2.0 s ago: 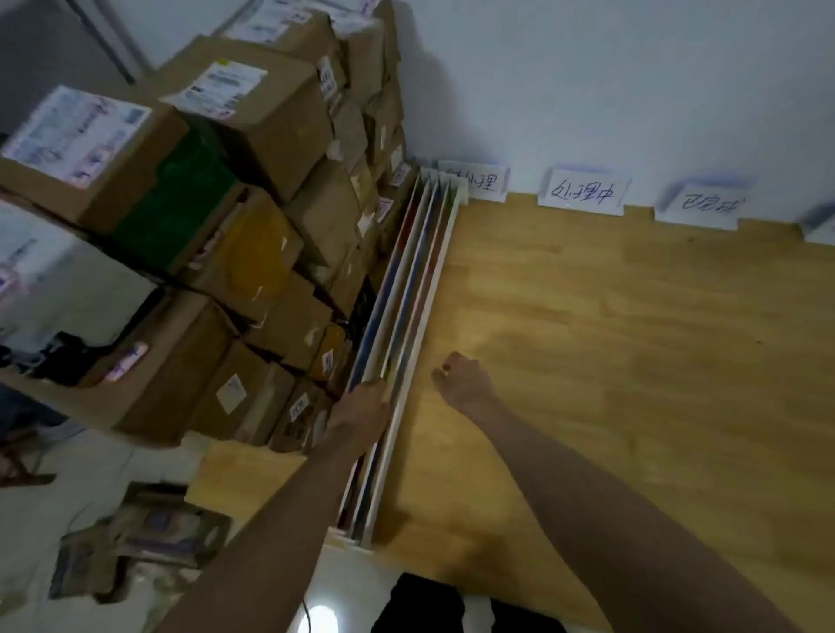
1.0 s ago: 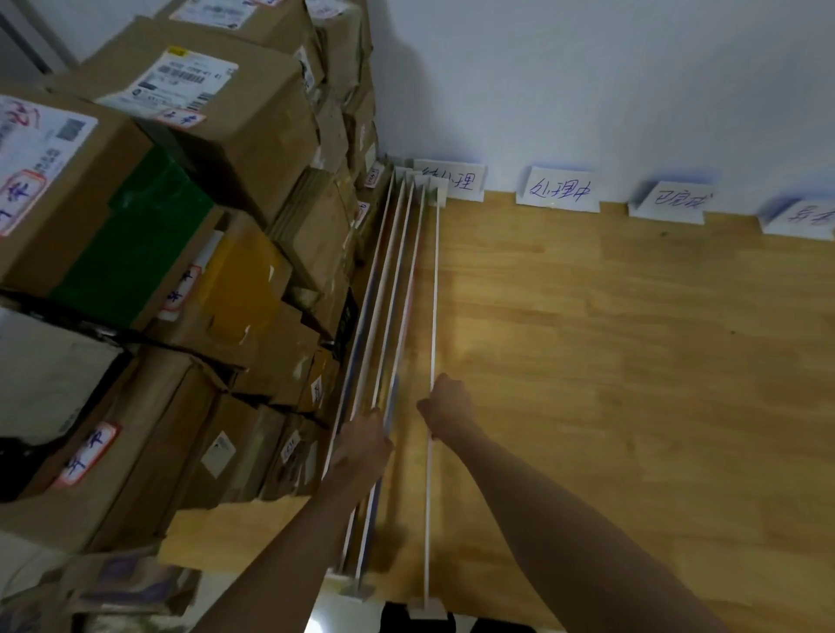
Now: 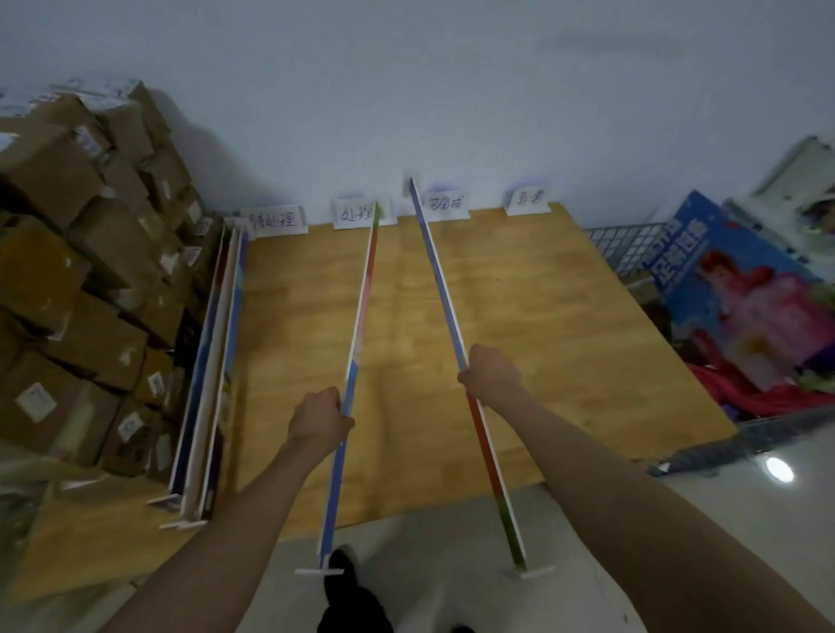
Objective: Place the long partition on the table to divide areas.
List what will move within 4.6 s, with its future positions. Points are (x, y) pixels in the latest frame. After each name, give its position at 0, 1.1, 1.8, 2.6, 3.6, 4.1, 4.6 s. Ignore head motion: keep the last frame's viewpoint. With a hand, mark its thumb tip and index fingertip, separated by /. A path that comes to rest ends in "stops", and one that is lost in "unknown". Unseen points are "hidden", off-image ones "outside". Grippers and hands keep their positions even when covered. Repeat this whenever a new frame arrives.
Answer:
long partition with blue, red and green side: (462, 363) (636, 310) (634, 293) (632, 298) (624, 281) stops
long partition with white and blue-pink sides: (352, 372) (519, 306) (540, 303) (542, 305) (551, 304) stops
left hand: (347, 417)/(337, 415) (522, 336)/(514, 332) (553, 331)/(547, 328) (562, 337)/(553, 329) (559, 285)/(541, 286) (492, 265)/(464, 260) (373, 351)/(342, 344)
right hand: (464, 373)/(473, 366) (639, 314)/(645, 313) (637, 299)/(643, 296) (640, 304)/(644, 301) (637, 255)/(632, 247) (559, 225)/(547, 210) (462, 293)/(452, 278)

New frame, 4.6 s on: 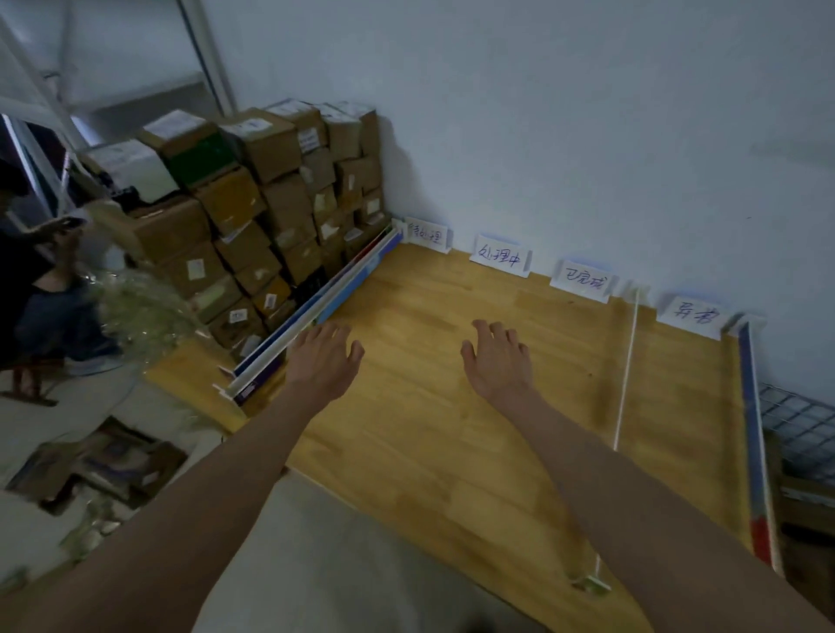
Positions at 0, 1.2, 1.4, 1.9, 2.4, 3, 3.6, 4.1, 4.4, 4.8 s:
long white partition with blue side: (326, 313) (326, 313) (326, 313) (322, 321) (336, 322) (391, 355) (485, 390) (492, 380) (496, 374) (498, 375)
long white partition with multicolored side: (318, 308) (318, 308) (318, 308) (309, 314) (311, 313) (326, 331) (378, 347) (386, 340) (392, 336) (396, 333)
left hand: (357, 341)/(347, 325) (289, 312)/(286, 313) (282, 317)/(287, 316) (284, 329)/(288, 321) (278, 329)/(284, 324) (297, 359)/(300, 349) (349, 370)/(355, 363) (361, 363)/(365, 356) (366, 361)/(370, 353) (372, 365)/(373, 352)
right hand: (467, 341)/(476, 326) (345, 311)/(354, 308) (332, 308)/(343, 309) (301, 325)/(314, 326) (317, 327)/(326, 326) (375, 364)/(385, 361) (467, 399)/(479, 398) (475, 385)/(489, 385) (477, 383)/(494, 382) (485, 388)/(494, 385)

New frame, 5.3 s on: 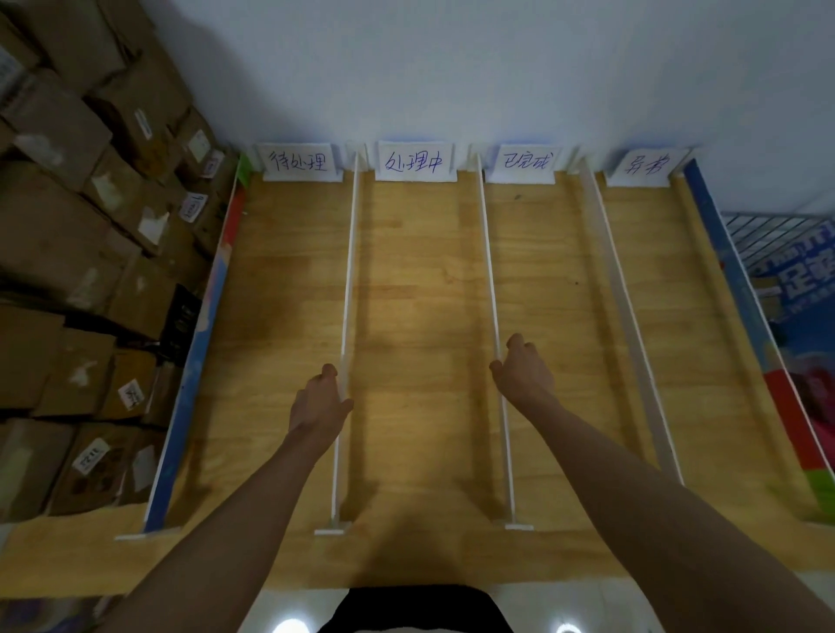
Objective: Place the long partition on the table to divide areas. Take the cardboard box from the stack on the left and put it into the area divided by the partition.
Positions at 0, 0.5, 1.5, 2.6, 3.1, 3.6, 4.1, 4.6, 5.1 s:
long white partition with blue side: (497, 339) (496, 344) (487, 346) (487, 320) stops
long white partition with multicolored side: (346, 337) (344, 340) (341, 344) (359, 327) stops
small black and white cardboard box: outside outside outside outside outside outside outside outside (217, 563)
left hand: (350, 399)/(333, 375) (343, 471)/(322, 444) (339, 439)/(313, 419) outside outside outside outside unknown
right hand: (500, 362)/(511, 348) (509, 458)/(521, 429) (488, 431)/(512, 405) (158, 429)/(197, 349) outside outside outside unknown

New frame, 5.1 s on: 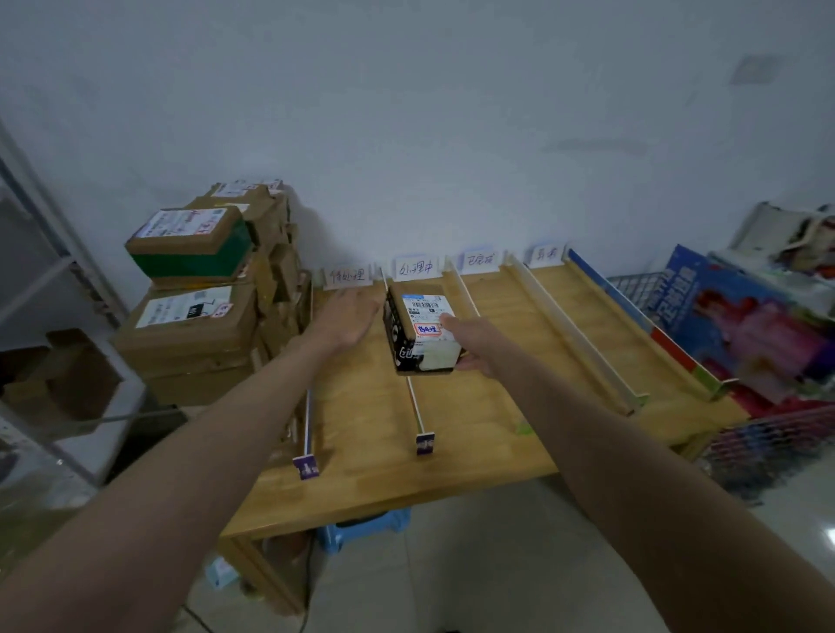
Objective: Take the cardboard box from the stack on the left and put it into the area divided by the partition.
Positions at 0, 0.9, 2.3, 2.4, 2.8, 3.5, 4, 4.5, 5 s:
small black and white cardboard box: (421, 332) (413, 310) (371, 291) stops
left hand: (374, 295)/(368, 297) (415, 305)/(405, 319) (369, 289)/(365, 300) (369, 287)/(365, 299) (369, 275)/(358, 271) (374, 273)/(355, 269) (352, 257)/(332, 262) (199, 212)/(177, 208) (161, 230)/(137, 238)
right hand: (441, 316)/(444, 334) (423, 298)/(423, 312) (438, 288)/(440, 284) (440, 289)/(442, 284) (433, 272)/(435, 264) (435, 265)/(437, 254) (417, 247)/(421, 240) (285, 219)/(299, 218) (214, 224)/(225, 221)

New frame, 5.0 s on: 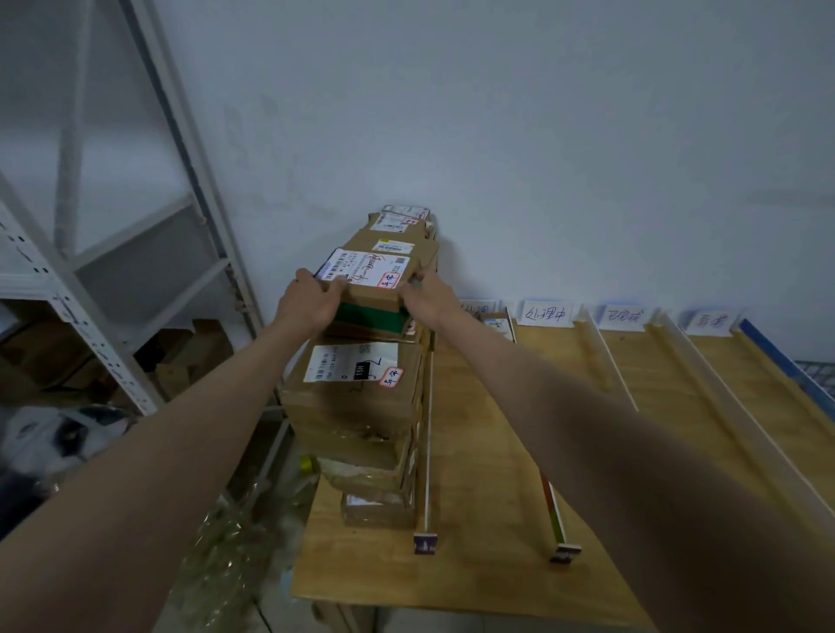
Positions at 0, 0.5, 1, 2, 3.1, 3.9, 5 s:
cardboard box with green tape: (369, 287) (431, 240) (641, 344) outside (781, 360) (716, 346) (717, 347)
left hand: (341, 276)/(313, 278) (393, 198)/(381, 182) (581, 299)/(562, 278) (778, 411)/(744, 388) (741, 351)/(716, 344) (701, 354)/(678, 349) (675, 365)/(644, 357)
right hand: (397, 279)/(403, 273) (467, 232)/(479, 246) (693, 338)/(699, 363) outside (809, 357)/(804, 369) (736, 346)/(738, 358) (741, 350)/(728, 336)

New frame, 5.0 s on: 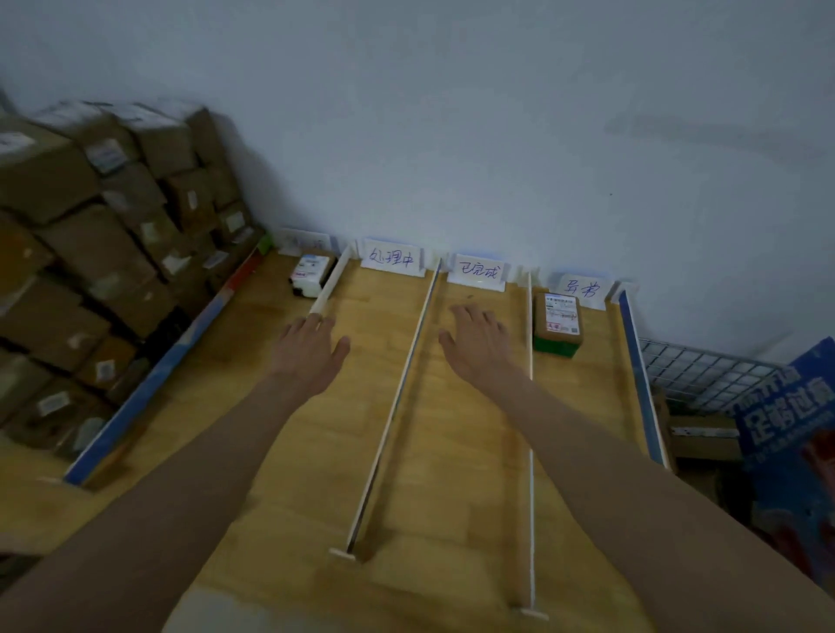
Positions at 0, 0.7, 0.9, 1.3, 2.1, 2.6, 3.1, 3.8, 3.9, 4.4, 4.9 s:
brown cardboard box with white and yellow label: (33, 167) (33, 167) (33, 167) (33, 167) (29, 161) (14, 121) (120, 215) (327, 390) (356, 409) (480, 438) (582, 400)
left hand: (346, 336)/(333, 321) (49, 317)/(46, 302) outside outside outside outside (34, 157)/(64, 132) (204, 321)/(233, 282) (236, 349)/(260, 307) (366, 392)/(375, 353) (487, 358)/(481, 334)
right hand: (444, 328)/(454, 308) (179, 295)/(211, 274) (132, 254)/(168, 239) (52, 186)/(103, 184) outside/(24, 171) outside/(24, 129) (56, 212)/(127, 239) (305, 416)/(342, 448) (345, 435)/(378, 468) (505, 468)/(511, 500) (616, 417)/(629, 444)

